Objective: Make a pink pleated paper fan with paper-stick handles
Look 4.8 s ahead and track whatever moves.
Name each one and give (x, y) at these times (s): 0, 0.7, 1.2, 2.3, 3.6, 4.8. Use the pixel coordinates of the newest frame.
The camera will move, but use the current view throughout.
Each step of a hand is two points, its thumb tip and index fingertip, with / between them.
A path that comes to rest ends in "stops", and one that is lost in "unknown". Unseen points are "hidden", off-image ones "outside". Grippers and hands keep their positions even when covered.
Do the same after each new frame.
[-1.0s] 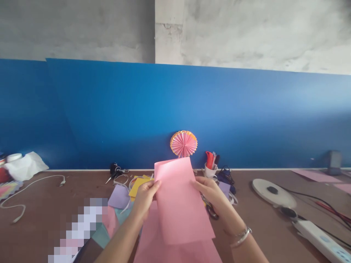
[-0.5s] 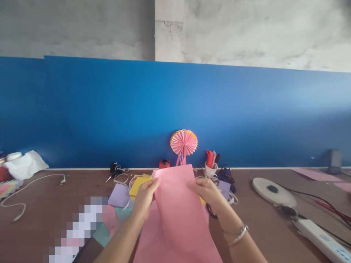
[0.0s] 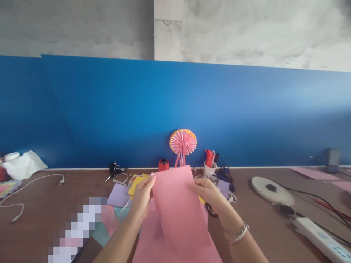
pink paper sheet: (179, 205) (179, 205) (179, 206) (183, 205) (177, 176) (171, 165)
left hand: (157, 176)/(162, 178) (158, 177)/(163, 179) (158, 176)/(162, 179) (161, 178)/(163, 187) (166, 183)/(166, 194) (165, 181)/(166, 189)
right hand: (188, 182)/(187, 192) (189, 180)/(201, 193) (190, 180)/(202, 193) unknown

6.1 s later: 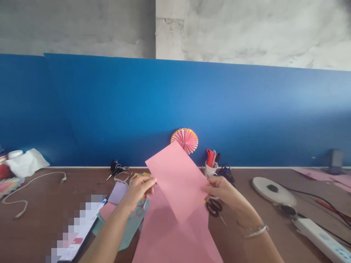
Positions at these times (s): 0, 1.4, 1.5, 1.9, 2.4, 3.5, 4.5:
pink paper sheet: (178, 180) (167, 176) (154, 170) (158, 179) (170, 168) (156, 177) (141, 167)
left hand: (158, 179)/(153, 192) (159, 176)/(157, 176) (152, 171)/(149, 172) (159, 176)/(159, 181) (158, 174)/(161, 184) (154, 180)/(154, 173) (135, 169)/(135, 163)
right hand: (200, 189)/(203, 193) (191, 180)/(195, 191) (200, 174)/(202, 185) (185, 174)/(176, 193) (185, 181)/(185, 180) (211, 192)/(204, 193) unknown

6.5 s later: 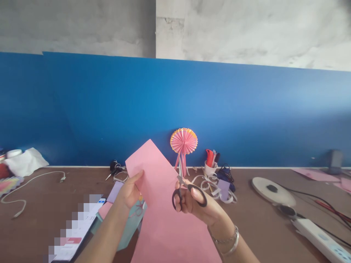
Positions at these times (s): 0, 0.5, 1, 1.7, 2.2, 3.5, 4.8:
pink paper sheet: (152, 172) (152, 172) (149, 170) (149, 171) (157, 177) (154, 175) (159, 184)
black-handled scissors: (186, 191) (187, 191) (186, 192) (185, 194) (182, 190) (182, 190) (181, 186)
left hand: (145, 171)/(147, 166) (144, 171)/(147, 166) (142, 171)/(144, 164) (141, 172)/(143, 165) (148, 176)/(150, 170) (146, 175)/(148, 170) (153, 179)/(153, 174)
right hand: (193, 189)/(178, 189) (191, 190)/(182, 189) (189, 192)/(180, 194) (182, 196)/(179, 198) (182, 187)/(181, 198) (180, 185)/(183, 192) (181, 180)/(178, 185)

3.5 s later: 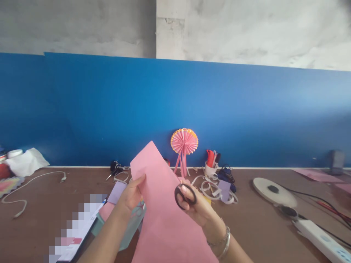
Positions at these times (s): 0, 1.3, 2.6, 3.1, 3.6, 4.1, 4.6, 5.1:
pink paper sheet: (155, 175) (160, 185) (163, 183) (162, 184) (162, 183) (161, 184) (161, 184) (166, 189)
black-handled scissors: (182, 191) (182, 186) (187, 183) (184, 183) (184, 183) (183, 184) (183, 183) (185, 180)
left hand: (146, 175)/(149, 171) (153, 180)/(154, 174) (157, 183)/(155, 172) (156, 183)/(154, 171) (155, 183)/(154, 172) (155, 183)/(154, 172) (156, 184)/(154, 172) (162, 189)/(163, 179)
right hand: (181, 186)/(183, 193) (182, 181)/(179, 186) (186, 179)/(182, 185) (185, 181)/(184, 186) (185, 180)/(184, 187) (183, 180)/(183, 189) (183, 180)/(181, 191) (184, 178)/(182, 185)

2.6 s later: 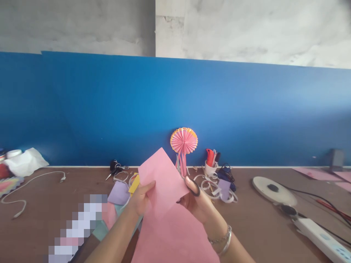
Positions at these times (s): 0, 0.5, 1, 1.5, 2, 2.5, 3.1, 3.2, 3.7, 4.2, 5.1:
pink paper sheet: (163, 183) (162, 183) (161, 182) (161, 183) (161, 183) (165, 189) (166, 188) (166, 188) (168, 194) (168, 194) (173, 201)
black-handled scissors: (186, 183) (184, 182) (183, 182) (183, 184) (182, 183) (184, 180) (185, 180) (184, 180) (185, 179) (185, 179) (201, 171)
left hand: (156, 182)/(155, 171) (156, 182)/(153, 171) (154, 183)/(153, 172) (155, 183)/(153, 171) (155, 184)/(154, 172) (162, 188)/(163, 178) (161, 188)/(161, 177) (161, 188)/(161, 177) (165, 192)/(165, 180) (166, 193)/(166, 181) (169, 199)/(170, 186)
right hand: (186, 179)/(181, 185) (185, 180)/(184, 186) (185, 179)/(183, 187) (183, 180)/(183, 188) (182, 180)/(180, 190) (184, 177)/(182, 184) (183, 179)/(180, 184) (183, 178)/(181, 185) (185, 176)/(183, 181) (184, 176)/(184, 183) (198, 170)/(199, 175)

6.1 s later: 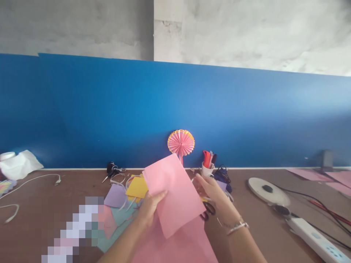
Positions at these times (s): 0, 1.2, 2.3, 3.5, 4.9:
pink paper sheet: (173, 194) (165, 219) stops
thin white tape roll: hidden hidden (212, 186) (187, 190) (177, 185)
left hand: (168, 190)/(166, 181) (165, 235)/outside (177, 254)/(181, 237) (174, 210)/(184, 191) (156, 179)/(156, 182)
right hand: (196, 178)/(194, 184) (187, 230)/(177, 221) (214, 185)/(211, 185) (185, 204)/(180, 193) (175, 195)/(181, 205)

